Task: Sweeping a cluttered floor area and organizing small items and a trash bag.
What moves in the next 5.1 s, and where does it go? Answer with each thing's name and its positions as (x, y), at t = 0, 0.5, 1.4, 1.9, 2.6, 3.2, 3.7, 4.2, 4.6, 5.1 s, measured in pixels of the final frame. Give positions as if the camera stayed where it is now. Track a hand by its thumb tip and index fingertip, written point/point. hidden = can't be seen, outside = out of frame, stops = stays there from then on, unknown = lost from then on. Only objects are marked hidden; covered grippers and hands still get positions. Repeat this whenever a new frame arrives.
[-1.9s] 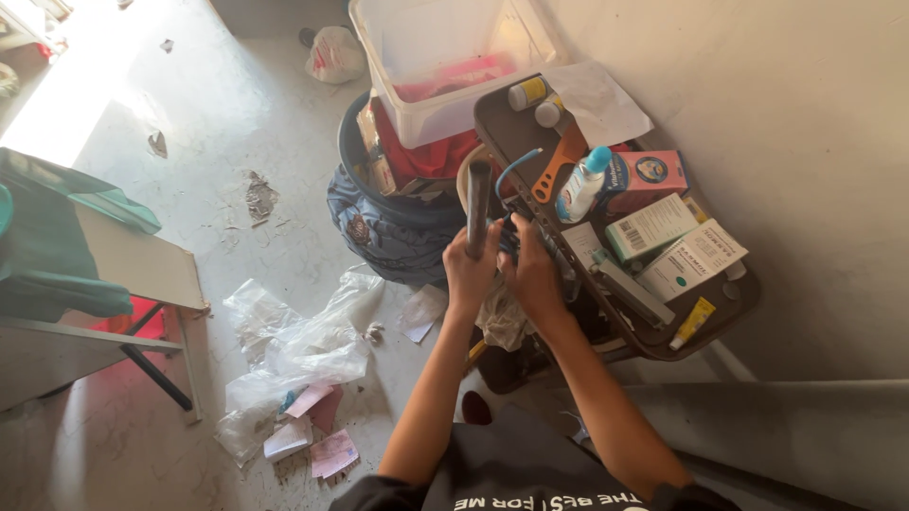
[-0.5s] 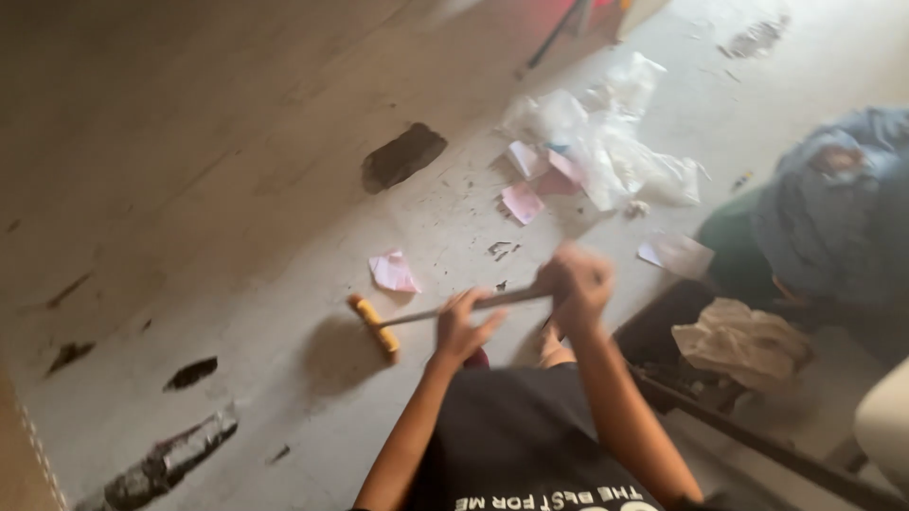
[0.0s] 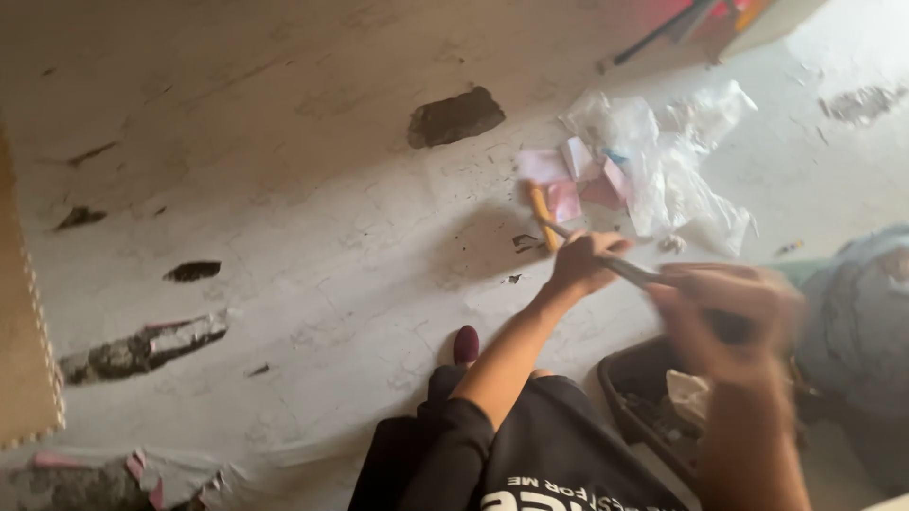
broom with metal handle and yellow head: (604, 258) (526, 257) (420, 132) (510, 23) outside outside outside outside outside outside
crumpled pale pink paper: (540, 166) (559, 148) (559, 148) (559, 148) outside (700, 100) stops
pink paper receipt: (562, 200) (608, 202) stops
small folded white paper: (577, 156) (577, 156) (577, 156) (577, 156) outside (725, 101) stops
left hand: (630, 248)/(622, 246) (543, 264)/(540, 256) (452, 164)/(462, 147) (525, 90)/(546, 72) outside outside outside outside outside outside
right hand: (664, 278)/(665, 295) (624, 249)/(616, 246) (471, 82)/(461, 93) outside outside outside outside outside outside outside

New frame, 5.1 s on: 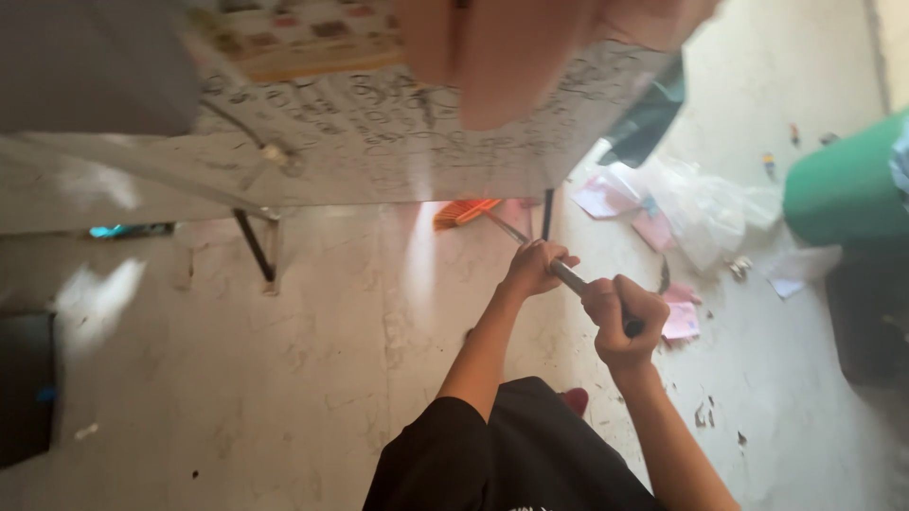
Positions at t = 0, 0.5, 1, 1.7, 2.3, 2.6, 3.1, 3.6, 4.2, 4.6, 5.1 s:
broom with metal handle and yellow head: (551, 263) (668, 367) (857, 420) (882, 305) outside outside outside outside outside outside outside
crumpled clear plastic wrapping: (703, 210) (703, 210) (703, 210) (703, 210) (765, 106) (758, 77) stops
crumpled pale pink paper: (596, 197) (596, 197) (596, 197) (596, 197) outside (646, 38) stops
pink paper receipt: (680, 317) (680, 317) (680, 317) (680, 317) (680, 317) (680, 317) outside (757, 121) (664, 87) stops
folded pink paper slip: (652, 229) (652, 229) (652, 229) (652, 229) (652, 229) (652, 229) (729, 214) outside (616, 121) stops
white printed paper sheet: (801, 268) (801, 268) (801, 268) (801, 268) (801, 268) (801, 268) (801, 268) (801, 268) (801, 268) outside (768, 152)
left hand: (577, 260)/(557, 268) (662, 364)/(652, 363) (838, 365)/(807, 369) (850, 280)/(818, 297) (907, 207)/(893, 195) outside (844, 343)/(850, 353) outside outside outside outside
right hand: (602, 286)/(602, 315) (819, 386)/(802, 431) outside outside outside outside outside outside outside outside outside

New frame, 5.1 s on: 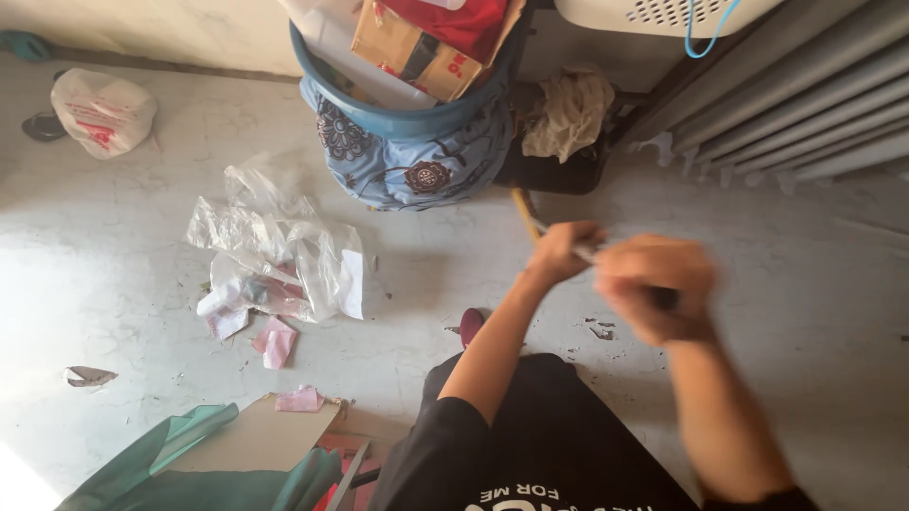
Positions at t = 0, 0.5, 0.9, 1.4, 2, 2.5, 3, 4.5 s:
broom with metal handle and yellow head: (575, 248) (603, 292) (626, 267) (581, 236) (569, 233) (617, 259) (638, 274) (200, 172)
crumpled clear plastic wrapping: (273, 238) (273, 238) (273, 238) (273, 238) (273, 238) (273, 238) (273, 238) (211, 247)
pink paper receipt: (276, 342) (276, 342) (276, 342) (276, 342) (276, 342) (276, 342) (276, 342) (115, 334)
left hand: (607, 238)/(597, 242) (609, 300)/(623, 285) (648, 268)/(645, 261) (577, 233)/(583, 231) (586, 227)/(565, 242) (629, 264)/(630, 250) (641, 258)/(643, 247) (264, 164)/(258, 171)
right hand: (609, 278)/(622, 288) (878, 283)/(866, 324) (653, 324)/(682, 335) (642, 340)/(656, 362) (650, 229)/(639, 254) (682, 277)/(722, 295) (849, 271)/(858, 281) (99, 94)/(141, 111)

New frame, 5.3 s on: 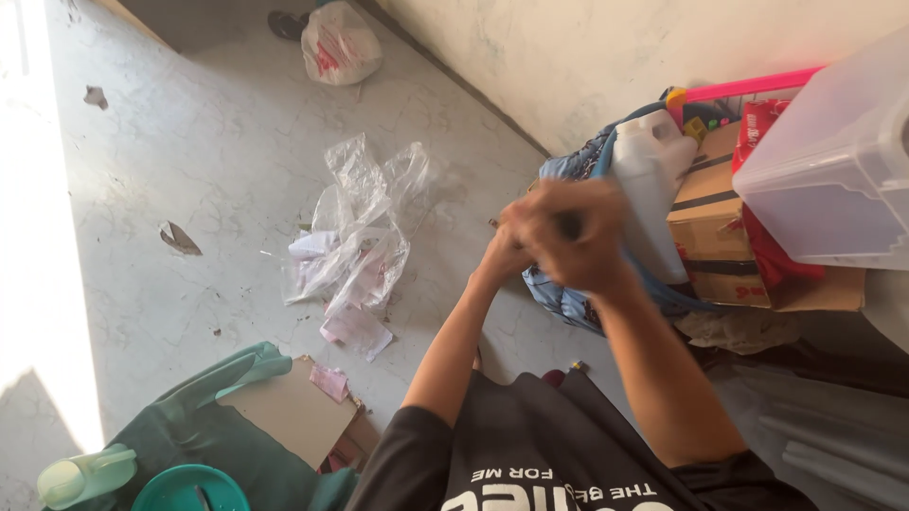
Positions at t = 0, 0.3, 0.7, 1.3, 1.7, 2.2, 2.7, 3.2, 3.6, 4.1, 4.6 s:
broom with metal handle and yellow head: (518, 234) (502, 232) (472, 225) (445, 240) (501, 211) (532, 126) (549, 50) (555, 12) (566, 17) (543, 32) (525, 23)
left hand: (540, 240)/(545, 228) (532, 240)/(532, 231) (492, 227)/(498, 220) (463, 240)/(464, 235) (520, 215)/(525, 209) (547, 141)/(550, 134) (559, 88)/(568, 77) (568, 61)/(574, 53) (580, 71)/(581, 68) (564, 76)/(562, 79) (538, 72)/(547, 68)
right hand: (527, 211)/(527, 223) (501, 206)/(523, 228) (450, 173)/(490, 218) (415, 200)/(448, 236) (448, 215)/(456, 213) (643, 21)/(658, 44) outside outside outside outside outside

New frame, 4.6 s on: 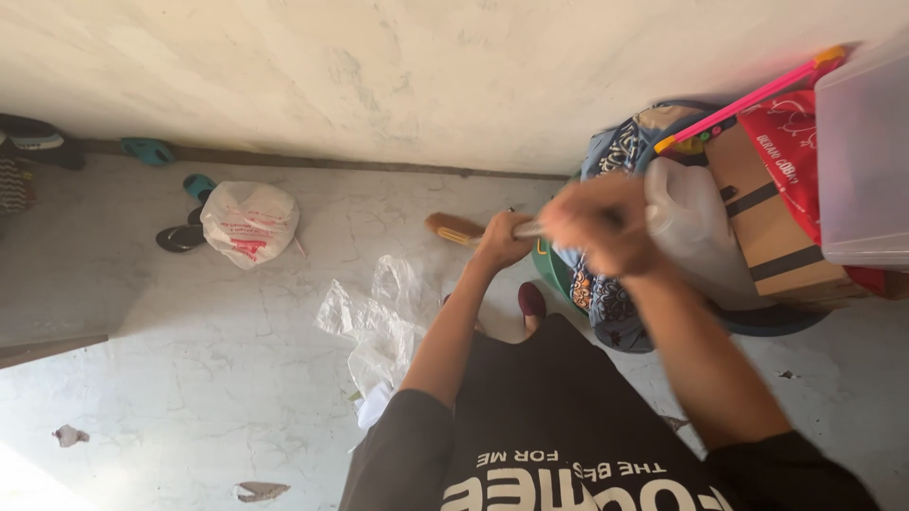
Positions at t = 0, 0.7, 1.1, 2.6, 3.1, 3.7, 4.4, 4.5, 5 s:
broom with metal handle and yellow head: (520, 230) (502, 219) (443, 223) (196, 248) (107, 200) (142, 200) stops
crumpled clear plastic wrapping: (381, 319) (381, 319) (310, 353) (325, 390) stops
left hand: (541, 235)/(544, 222) (517, 215)/(518, 208) (445, 221)/(448, 208) (98, 228)/(110, 235) outside (157, 247)/(142, 256) (246, 264)/(235, 272) (243, 263)/(234, 271) (239, 252)/(243, 263)
right hand: (563, 213)/(580, 242) (558, 216)/(573, 242) (509, 99)/(526, 146) outside outside (113, 154)/(118, 139) (211, 229)/(185, 220) (225, 230)/(192, 220) (258, 210)/(249, 219)

